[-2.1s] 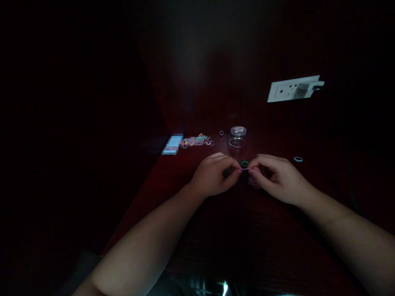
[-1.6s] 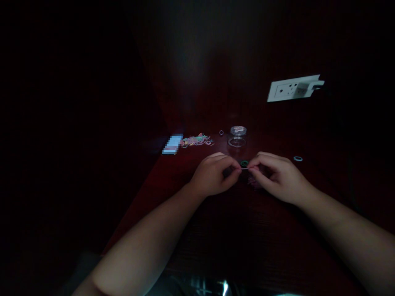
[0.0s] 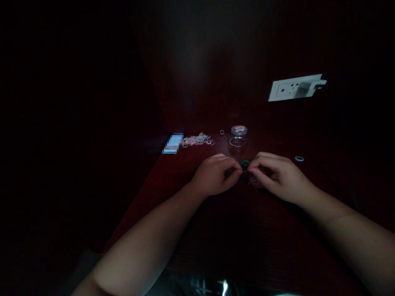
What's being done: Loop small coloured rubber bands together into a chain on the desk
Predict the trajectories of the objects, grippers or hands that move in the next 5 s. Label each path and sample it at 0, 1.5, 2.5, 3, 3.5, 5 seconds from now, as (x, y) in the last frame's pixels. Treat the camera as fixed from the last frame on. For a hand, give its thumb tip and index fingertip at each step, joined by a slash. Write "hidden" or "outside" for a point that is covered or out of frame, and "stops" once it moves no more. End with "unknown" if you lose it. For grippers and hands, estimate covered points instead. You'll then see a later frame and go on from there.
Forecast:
small purple rubber band: (245, 171) (258, 169) hidden hidden hidden hidden
left hand: (241, 172)/(240, 173) (240, 176)/(239, 176) (235, 174)/(233, 175) (198, 152)/(200, 152) (197, 153)/(202, 150) (202, 142)/(204, 142)
right hand: (251, 171)/(251, 175) (265, 169)/(267, 173) (298, 176)/(298, 179) (302, 139)/(294, 140) (277, 149)/(269, 150) (270, 151)/(263, 155)

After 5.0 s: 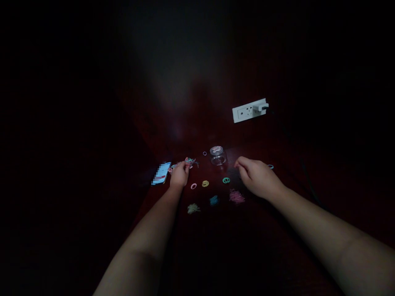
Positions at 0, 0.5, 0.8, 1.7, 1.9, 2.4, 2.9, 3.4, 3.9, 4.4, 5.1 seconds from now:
thick pink hair tie: (190, 167) (191, 169) (191, 171) (196, 180) (208, 184) (219, 192) (219, 192) (195, 180) stops
left hand: (188, 166)/(190, 166) (186, 167)/(187, 166) (191, 170)/(191, 171) (194, 180)/(194, 179) (206, 185)/(205, 186) (216, 194)/(216, 193) (217, 194)/(219, 193) (192, 179)/(194, 180) (192, 182)/(191, 182) (193, 183)/(191, 183) (191, 183)/(190, 185)
right hand: (240, 166)/(236, 171) (239, 166)/(235, 170) (239, 167)/(235, 171) (234, 172)/(233, 177) (227, 183)/(225, 182) (223, 191)/(220, 193) (223, 191)/(224, 195) (224, 190)/(228, 195) stops

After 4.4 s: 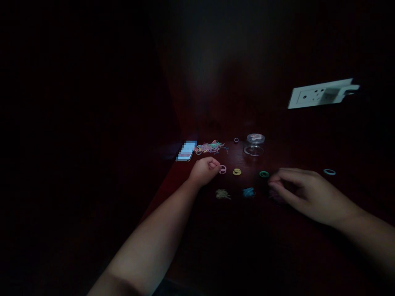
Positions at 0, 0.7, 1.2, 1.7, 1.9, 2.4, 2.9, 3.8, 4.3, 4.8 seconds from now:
thick pink hair tie: (223, 168) (221, 167) (231, 168) (255, 186) (259, 187) (239, 172) (223, 171) (220, 173) (220, 173) hidden
left hand: (221, 167)/(219, 168) (219, 167)/(217, 170) (231, 167)/(227, 172) (259, 183)/(252, 190) (261, 187)/(256, 190) (240, 171)/(237, 172) (220, 166)/(218, 168) (214, 159)/(216, 156) (213, 158)/(217, 156) (240, 170)/(243, 167)
right hand: (271, 186)/(275, 191) (271, 185)/(275, 191) (270, 184)/(271, 189) (265, 187)/(263, 191) (268, 187)/(267, 192) (268, 187)/(269, 192) (270, 188)/(271, 192) (271, 185)/(270, 191) (270, 185)/(271, 192) (271, 183)/(267, 181)

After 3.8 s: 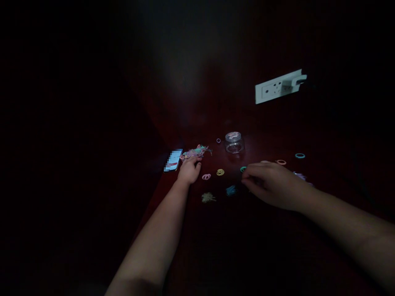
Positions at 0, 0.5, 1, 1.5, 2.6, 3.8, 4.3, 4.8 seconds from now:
small blue rubber band: hidden hidden (224, 164) (239, 177) (238, 180) stops
left hand: (200, 163)/(202, 159) (199, 162)/(203, 160) (219, 171)/(221, 167) (237, 181)/(239, 181) (234, 181)/(235, 182) (236, 185)/(236, 184) (236, 184)/(236, 185) (235, 182)/(236, 183)
right hand: (246, 180)/(247, 185) (245, 181)/(247, 187) (245, 179)/(242, 177) (245, 180)/(244, 181) stops

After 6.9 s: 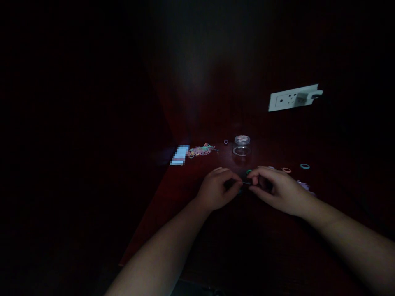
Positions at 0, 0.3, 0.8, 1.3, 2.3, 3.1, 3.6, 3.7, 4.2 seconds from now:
left hand: (242, 183)/(242, 184) (245, 185)/(246, 187) (242, 182)/(242, 183) (242, 184)/(244, 184) (240, 188)/(241, 189) (232, 189)/(232, 189) (210, 168)/(212, 169) (203, 164)/(206, 163) (209, 159)/(216, 156)
right hand: (252, 187)/(251, 184) (251, 183)/(252, 187) (250, 182)/(248, 185) (252, 183)/(250, 185) (254, 183)/(253, 188) (255, 181)/(255, 186) stops

